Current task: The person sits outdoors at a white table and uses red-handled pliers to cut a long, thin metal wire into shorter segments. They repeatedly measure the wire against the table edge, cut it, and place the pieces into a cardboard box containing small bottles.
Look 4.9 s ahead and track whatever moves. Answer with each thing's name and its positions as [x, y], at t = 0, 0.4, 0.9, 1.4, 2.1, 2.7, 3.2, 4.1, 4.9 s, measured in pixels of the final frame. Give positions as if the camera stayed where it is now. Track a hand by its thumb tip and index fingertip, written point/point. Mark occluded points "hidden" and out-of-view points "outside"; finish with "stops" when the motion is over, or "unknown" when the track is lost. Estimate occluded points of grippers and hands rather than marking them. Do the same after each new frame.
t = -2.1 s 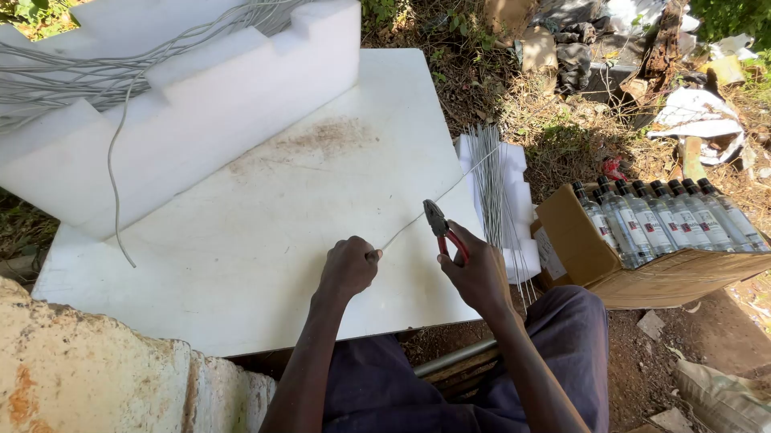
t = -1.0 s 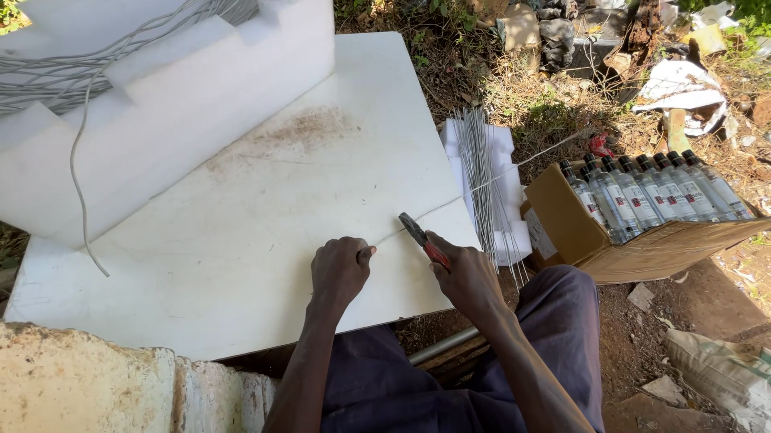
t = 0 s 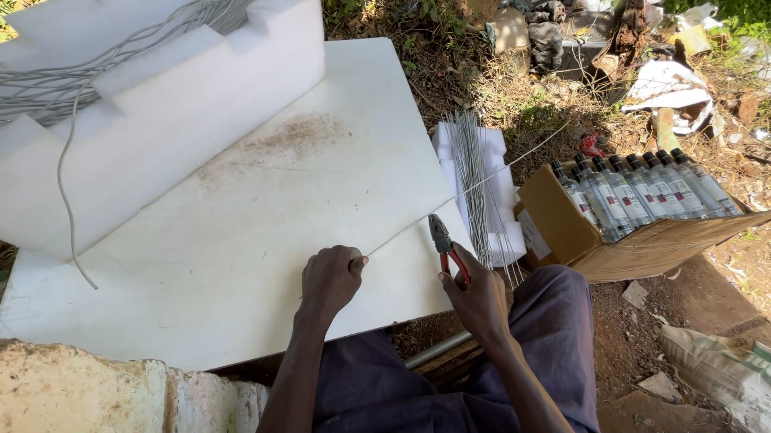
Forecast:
red-handled pliers: [446, 247] [434, 237] [445, 233] [456, 242] [460, 247] [459, 248] [459, 243] [466, 242] [459, 242]
long thin metal wire: [441, 207] [439, 205] [442, 204] [419, 226] [166, 212] [201, 298] [242, 259] [233, 268] [233, 265]
left hand: [357, 258]/[352, 281] [360, 257]/[357, 272] [360, 256]/[355, 276] [360, 265]/[360, 274] [292, 252]/[299, 255] [313, 268]/[314, 272] [380, 238]/[393, 245] [352, 245]/[356, 236] [369, 241]/[373, 240]
right hand: [443, 274]/[454, 240] [444, 264]/[437, 231] [441, 258]/[450, 227] [450, 267]/[468, 239] [454, 270]/[470, 242] [453, 269]/[466, 246] [453, 266]/[467, 241] [460, 264]/[475, 242] [452, 268]/[468, 242]

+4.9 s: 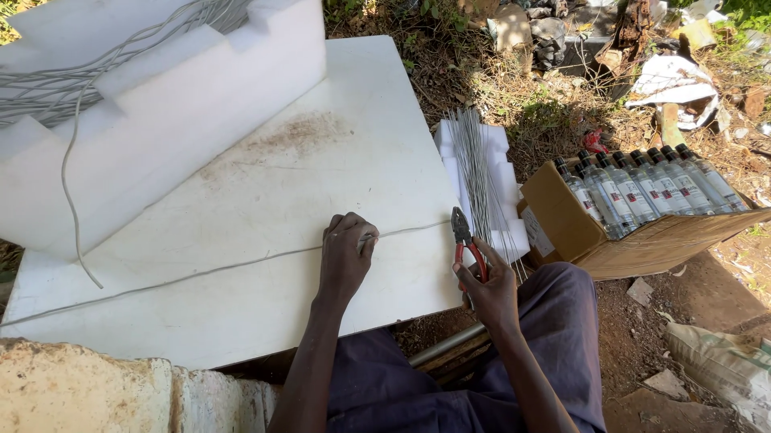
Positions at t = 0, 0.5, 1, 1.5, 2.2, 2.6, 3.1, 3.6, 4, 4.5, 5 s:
red-handled pliers: [464, 241] [457, 242] [459, 242] [462, 240] [452, 223] [462, 219] [465, 214] [459, 225] [459, 230] [446, 237] [458, 221]
long thin metal wire: [239, 265] [232, 265] [221, 256] [238, 270] [228, 269] [235, 270] [237, 269] [233, 263] [233, 260] [233, 253] [242, 267]
left hand: [373, 240]/[377, 239] [349, 237]/[353, 239] [358, 235]/[361, 240] [359, 236]/[361, 239] [356, 235]/[358, 238] [355, 236]/[359, 238] [355, 233]/[359, 235] [360, 232]/[364, 232] [367, 235]/[368, 239] stops
right hand: [458, 267]/[473, 240] [454, 271]/[467, 240] [454, 269]/[467, 238] [457, 270]/[470, 238] [462, 251]/[457, 218] [466, 251]/[469, 216] [468, 247]/[473, 211] [461, 253]/[464, 221] [465, 261]/[468, 228] [456, 267]/[453, 234] [463, 252]/[468, 215]

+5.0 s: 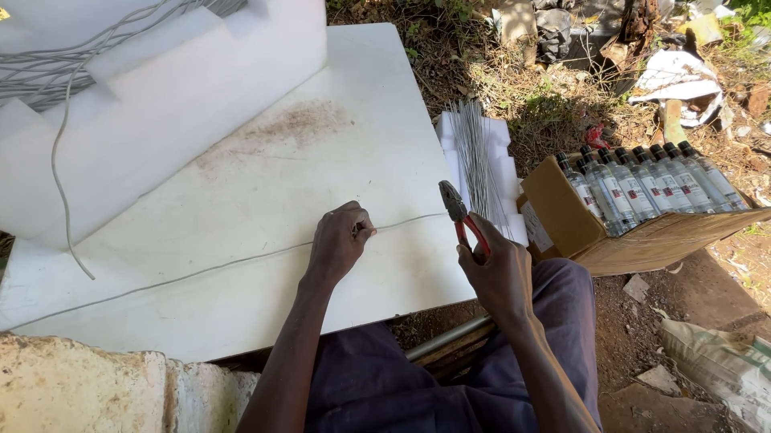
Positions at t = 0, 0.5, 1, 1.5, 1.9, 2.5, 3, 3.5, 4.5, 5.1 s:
red-handled pliers: [460, 218] [453, 230] [454, 223] [450, 221] [447, 225] [468, 218] [455, 234] [455, 234] [430, 228] [452, 245]
long thin metal wire: [239, 261] [235, 259] [236, 259] [236, 257] [237, 254] [236, 251] [227, 247] [231, 254] [230, 255] [251, 248]
left hand: [372, 232]/[368, 237] [370, 232]/[370, 235] [369, 230]/[370, 235] [372, 230]/[369, 235] [372, 230]/[369, 235] [370, 232]/[371, 234] [372, 235]/[376, 232] [347, 233]/[351, 231] [349, 229]/[349, 235] [375, 228]/[374, 229]
right hand: [465, 249]/[471, 212] [458, 263]/[462, 227] [459, 255]/[466, 222] [457, 255]/[455, 221] [455, 258]/[452, 224] [473, 251]/[475, 216] [456, 264]/[462, 234] [461, 260]/[466, 230] [440, 259]/[436, 228] [456, 277]/[461, 245]

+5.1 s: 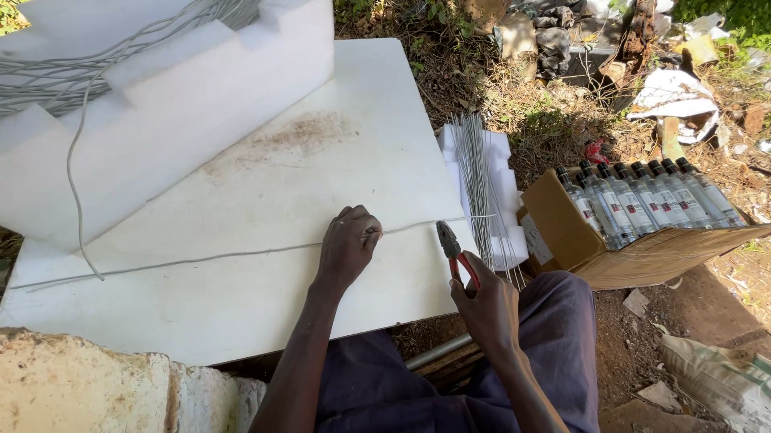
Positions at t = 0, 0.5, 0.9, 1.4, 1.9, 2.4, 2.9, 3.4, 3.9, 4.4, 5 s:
red-handled pliers: [454, 253] [451, 248] [444, 248] [430, 234] [426, 239] [450, 220] [455, 240] [441, 246] [437, 237] [417, 236] [434, 244]
long thin metal wire: [257, 253] [258, 255] [248, 256] [244, 252] [238, 249] [242, 250] [244, 252] [259, 253] [263, 253] stops
left hand: [378, 235]/[377, 236] [365, 238]/[366, 239] stops
right hand: [457, 284]/[463, 253] [455, 280]/[460, 248] [452, 279]/[455, 246] [440, 269]/[438, 237] [439, 268]/[431, 234] [453, 256]/[459, 222] [458, 271]/[462, 238] [449, 276]/[452, 243] [444, 269]/[447, 236] [430, 268]/[422, 236] [440, 274]/[441, 243]

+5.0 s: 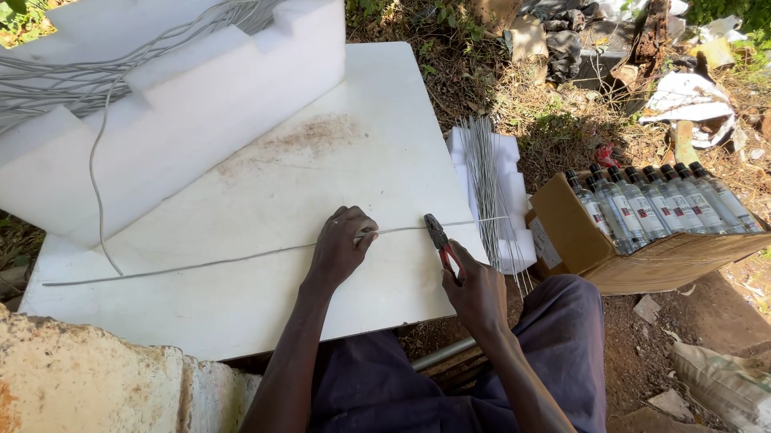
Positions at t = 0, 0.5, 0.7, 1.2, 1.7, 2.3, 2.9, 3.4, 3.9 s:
red-handled pliers: [442, 244] [444, 247] [441, 236] [439, 246] [441, 250] [432, 246] [391, 244] [387, 248] [450, 251]
long thin metal wire: [277, 250] [273, 253] [271, 253] [274, 253] [273, 255] [295, 246] [303, 244] [303, 243] [297, 247]
left hand: [374, 235]/[375, 234] [371, 238]/[372, 240] [372, 239]/[372, 240] [371, 240]/[373, 233] [340, 243]/[341, 245] [337, 238]/[338, 236] [326, 240]/[328, 241] [326, 240]/[328, 242] [381, 234]/[382, 231]
right hand: [448, 274]/[450, 244] [450, 276]/[452, 245] [447, 268]/[449, 233] [446, 275]/[447, 242] [448, 279]/[450, 249] [441, 273]/[444, 242] [408, 275]/[395, 241] [400, 280]/[393, 244] [454, 282]/[459, 249]

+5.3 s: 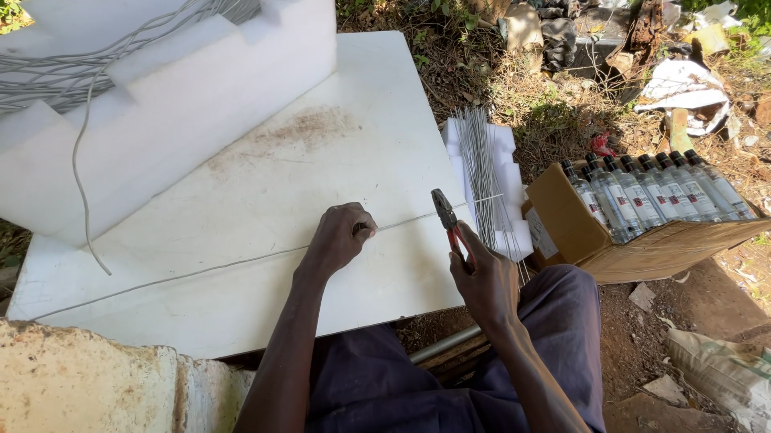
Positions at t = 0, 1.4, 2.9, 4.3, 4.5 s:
red-handled pliers: [452, 225] [475, 239] [436, 243] [383, 234] [399, 240]
long thin metal wire: [275, 254] [269, 250] [287, 255] [297, 235] [299, 240]
left hand: [368, 232]/[375, 232] [362, 231]/[364, 232] [303, 249]/[303, 248] [306, 232]/[309, 234] [301, 237]/[303, 233]
right hand: [455, 258]/[459, 224] [478, 271]/[483, 236] [444, 272]/[443, 237] [394, 264]/[388, 229] [410, 270]/[405, 234]

